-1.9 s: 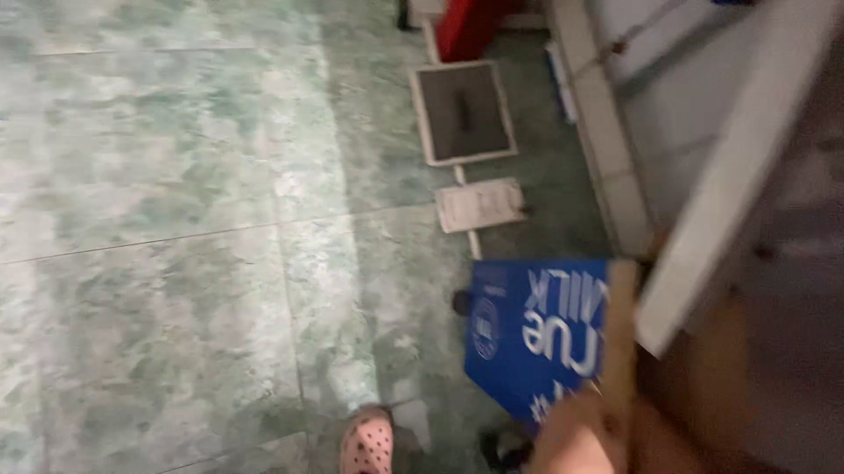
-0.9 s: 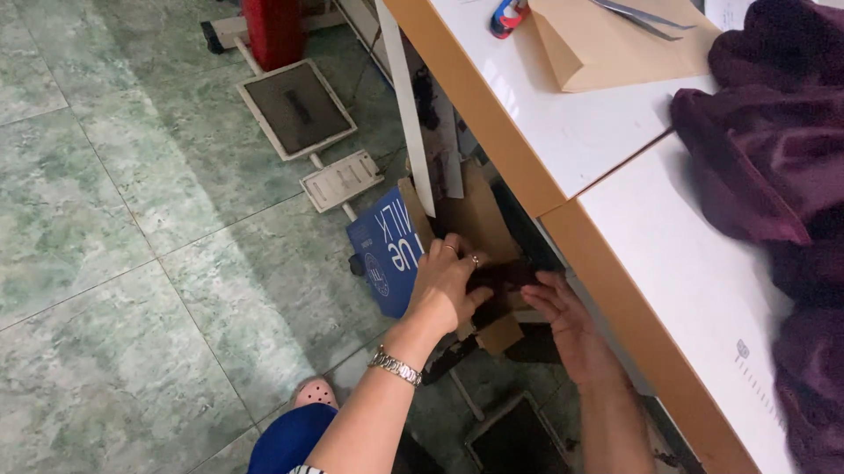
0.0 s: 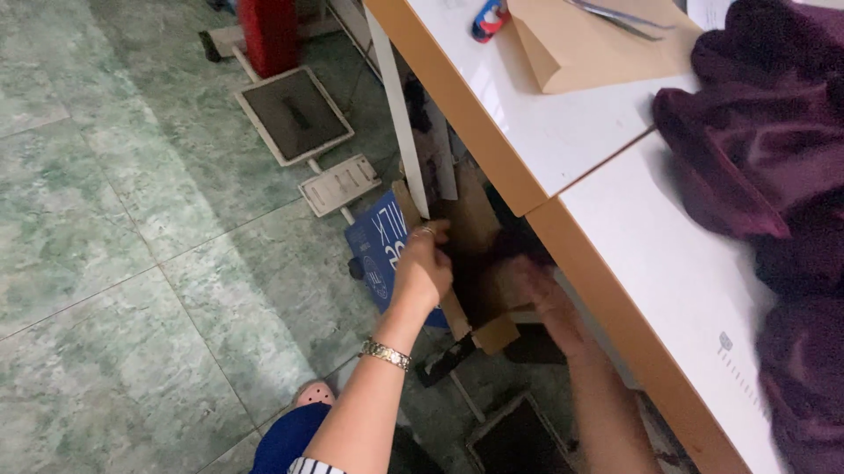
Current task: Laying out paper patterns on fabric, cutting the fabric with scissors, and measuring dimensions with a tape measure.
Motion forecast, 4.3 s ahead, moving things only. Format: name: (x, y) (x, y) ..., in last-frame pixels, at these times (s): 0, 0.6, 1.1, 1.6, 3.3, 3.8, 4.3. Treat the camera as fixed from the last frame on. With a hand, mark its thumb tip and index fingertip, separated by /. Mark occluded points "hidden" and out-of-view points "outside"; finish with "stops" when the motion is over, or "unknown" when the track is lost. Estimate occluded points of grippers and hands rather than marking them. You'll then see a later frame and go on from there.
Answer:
long purple fabric strip: (498, 257) (516, 327) (598, 418) outside hidden outside outside
left hand: (440, 253)/(447, 226) (460, 266)/(476, 255) (445, 224)/(442, 244) (524, 155)/(486, 217) outside outside outside
right hand: (538, 293)/(526, 270) (561, 347)/(543, 335) outside outside unknown

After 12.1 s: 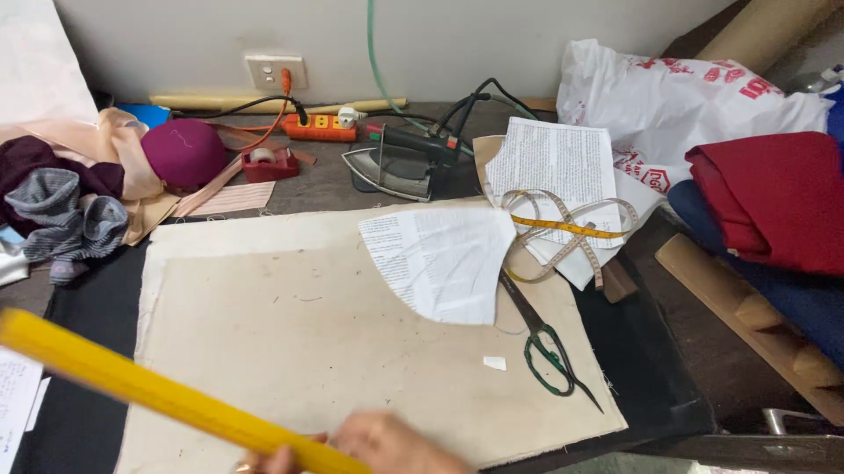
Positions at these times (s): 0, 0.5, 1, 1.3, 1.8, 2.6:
yellow ruler: (185, 402) (174, 398) (166, 396) (169, 374) (187, 346) (164, 345)
fan-shaped printed paper pattern: (439, 259) (434, 271) (355, 253) (237, 358) (302, 334) (331, 329)
right hand: (348, 431)/(340, 428) (400, 322)/(398, 292) (366, 297)/(359, 296) (323, 325)/(312, 333) (370, 298)/(359, 306) (404, 298)/(407, 293)

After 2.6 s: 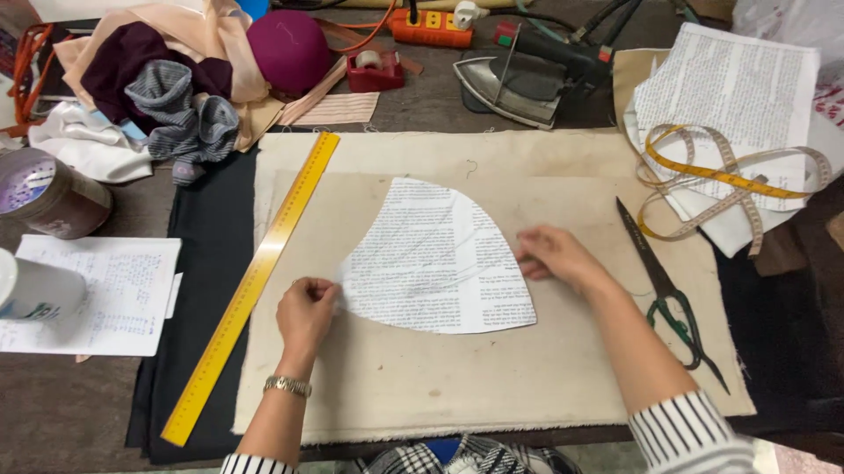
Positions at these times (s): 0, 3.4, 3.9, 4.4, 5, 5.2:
fan-shaped printed paper pattern: (435, 263) (411, 278) stops
printed paper bodice pattern: (725, 108) (725, 108) (719, 112) outside (482, 155) (424, 187)
yellow and white tape measure: (723, 180) (700, 213) stops
right hand: (519, 241)/(518, 235) (674, 157)/(684, 170) (769, 142)/(828, 141) outside (456, 247)/(455, 237) (409, 255)/(408, 246)

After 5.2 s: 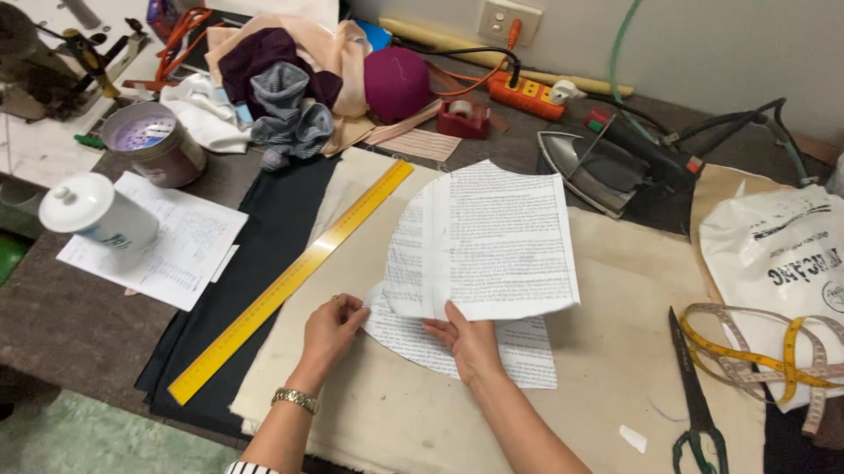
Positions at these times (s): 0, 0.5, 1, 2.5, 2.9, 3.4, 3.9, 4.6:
fan-shaped printed paper pattern: (435, 340) (459, 317) (455, 321) (481, 301) (433, 309) (436, 317) stops
printed paper bodice pattern: (485, 244) (414, 221) stops
left hand: (368, 312)/(362, 311) (356, 320)/(360, 325) (360, 318)/(362, 326) (363, 339)/(361, 351) (358, 346)/(350, 360) (345, 345)/(349, 323) stops
right hand: (446, 298)/(447, 289) (531, 309)/(539, 300) (544, 340)/(555, 332) (563, 375)/(558, 376) (508, 360)/(503, 369) (539, 353)/(530, 349) (521, 334)/(504, 325) (527, 325)/(511, 317)

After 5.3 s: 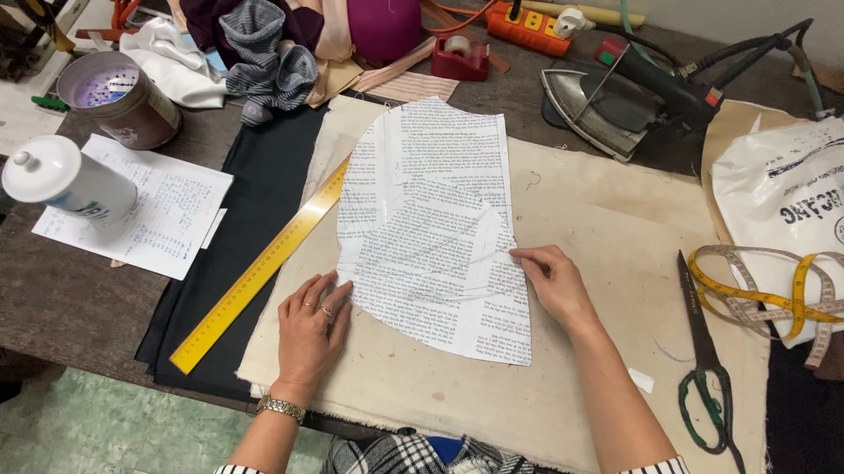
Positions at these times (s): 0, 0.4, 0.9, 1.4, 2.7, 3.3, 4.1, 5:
right hand: (525, 262)/(512, 251) (526, 256)/(514, 246) (532, 266)/(522, 257) (538, 285)/(533, 285) (522, 314)/(525, 310) (523, 312)/(527, 320) (530, 230)/(515, 230) (526, 256)/(516, 267)

